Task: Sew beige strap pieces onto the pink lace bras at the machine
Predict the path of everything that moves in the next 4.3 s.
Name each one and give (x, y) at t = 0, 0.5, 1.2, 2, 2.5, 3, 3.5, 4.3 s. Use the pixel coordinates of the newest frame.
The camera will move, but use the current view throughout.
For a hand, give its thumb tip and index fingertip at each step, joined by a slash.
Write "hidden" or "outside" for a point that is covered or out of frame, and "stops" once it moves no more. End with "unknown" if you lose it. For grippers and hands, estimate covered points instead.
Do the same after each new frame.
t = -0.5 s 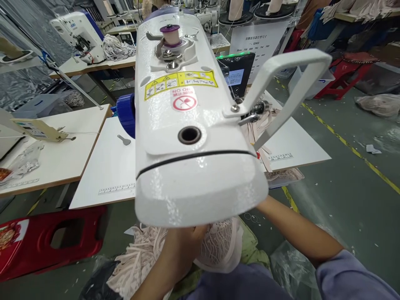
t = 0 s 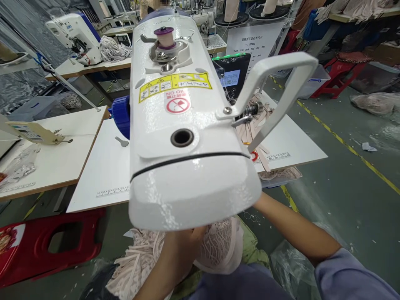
pink lace bra: (219, 245) (219, 229) (221, 226) (228, 220) (231, 221) (228, 219) (219, 222) (216, 221)
left hand: (204, 213)/(210, 203) (196, 216)/(203, 211) (199, 219)/(204, 213) (219, 221)/(213, 202) (216, 218)/(216, 200) (212, 219)/(211, 201) (195, 209)/(187, 193) (189, 204)/(186, 206)

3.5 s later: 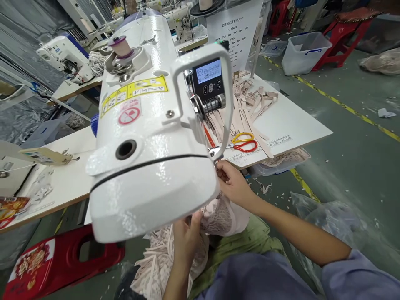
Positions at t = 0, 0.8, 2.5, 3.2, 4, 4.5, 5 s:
pink lace bra: (223, 217) (219, 216) (237, 210) (216, 227) (202, 224) (194, 224) (200, 225)
left hand: (197, 207)/(190, 192) (190, 203)/(189, 205) unknown
right hand: (210, 175)/(212, 175) (212, 196)/(216, 187) (255, 201)/(253, 197) (218, 217)/(219, 220) (218, 234)/(215, 221) (231, 212)/(228, 215) (216, 225)/(212, 226)

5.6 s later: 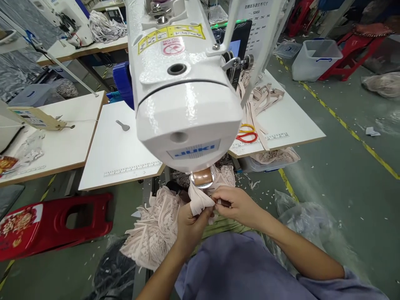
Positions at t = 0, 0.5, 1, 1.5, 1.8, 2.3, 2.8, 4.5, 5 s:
pink lace bra: (200, 200) (201, 198) (207, 197) (206, 197) (202, 199) (182, 190) (186, 187) (180, 199) (185, 200)
beige strap piece: hidden hidden (214, 195) (225, 195) (228, 195) (211, 175) hidden hidden hidden
left hand: (212, 205)/(212, 213) (209, 200)/(210, 205) (215, 202)/(214, 209) (218, 197)/(212, 201) (205, 201)/(202, 197) (203, 219)/(190, 188) (199, 196)/(205, 179) (206, 195)/(201, 172) (205, 195)/(197, 172)
right hand: (218, 204)/(215, 209) (220, 198)/(216, 200) (223, 201)/(222, 199) (218, 200)/(220, 204) (221, 199)/(219, 202) (212, 178)/(216, 181) (207, 174)/(205, 174) unknown

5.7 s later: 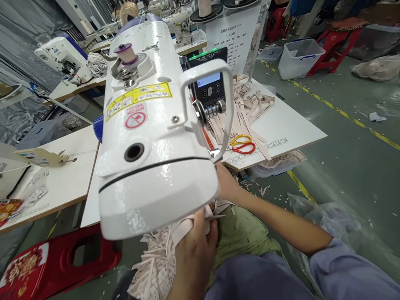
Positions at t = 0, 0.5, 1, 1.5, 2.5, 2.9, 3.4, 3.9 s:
pink lace bra: (189, 225) (200, 220) (218, 233) (216, 233) (208, 222) (211, 226) (209, 227) (204, 228)
red and yellow scissors: (240, 145) (240, 145) (240, 145) (240, 145) (240, 145) (240, 145) (247, 172) (234, 241)
beige strap piece: hidden hidden hidden (209, 224) (201, 219) (201, 220) (200, 248) (199, 248)
left hand: (210, 221)/(198, 198) (228, 234)/(203, 212) (220, 231)/(221, 244) (211, 226)/(213, 242) (208, 223)/(215, 231) (206, 218)/(206, 231) (202, 219)/(206, 227) (200, 219)/(205, 227)
right hand: (200, 177)/(196, 171) (218, 207)/(218, 200) (223, 235)/(227, 245) (219, 223)/(213, 218) (215, 222)/(212, 222) (232, 170)/(225, 172) (248, 157)/(244, 152) (267, 237)/(251, 220)

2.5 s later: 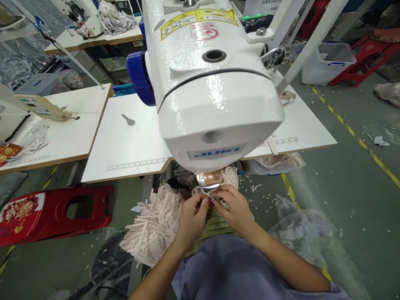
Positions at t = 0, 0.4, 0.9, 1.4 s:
red and yellow scissors: (260, 131) (260, 131) (257, 157) (239, 210)
beige strap piece: (201, 193) (200, 194) (198, 215) (197, 214)
left hand: (208, 197)/(212, 205) (206, 193)/(203, 204) (205, 191)/(206, 199) (203, 190)/(204, 199)
right hand: (214, 197)/(211, 198) (238, 156)/(230, 157) (256, 147)/(253, 142) (259, 218)/(247, 202)

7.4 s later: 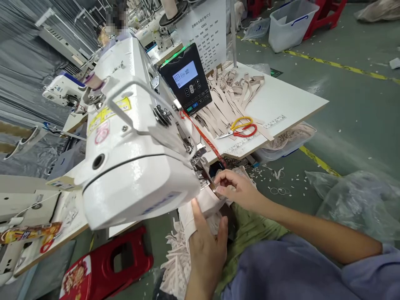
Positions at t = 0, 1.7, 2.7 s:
pink lace bra: (200, 210) (194, 259) (194, 241)
pink lace bra: hidden (239, 187) (270, 225)
left hand: (219, 217)/(191, 198) (179, 288)/outside (237, 204)/(238, 214)
right hand: (217, 187)/(216, 185) (248, 194)/(245, 190) (219, 146)/(224, 145)

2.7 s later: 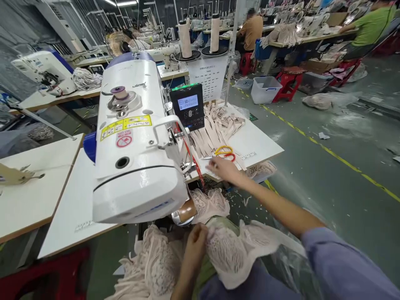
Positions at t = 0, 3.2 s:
pink lace bra: (234, 248) (199, 240)
left hand: (210, 224)/(208, 236) (184, 225)/(192, 215)

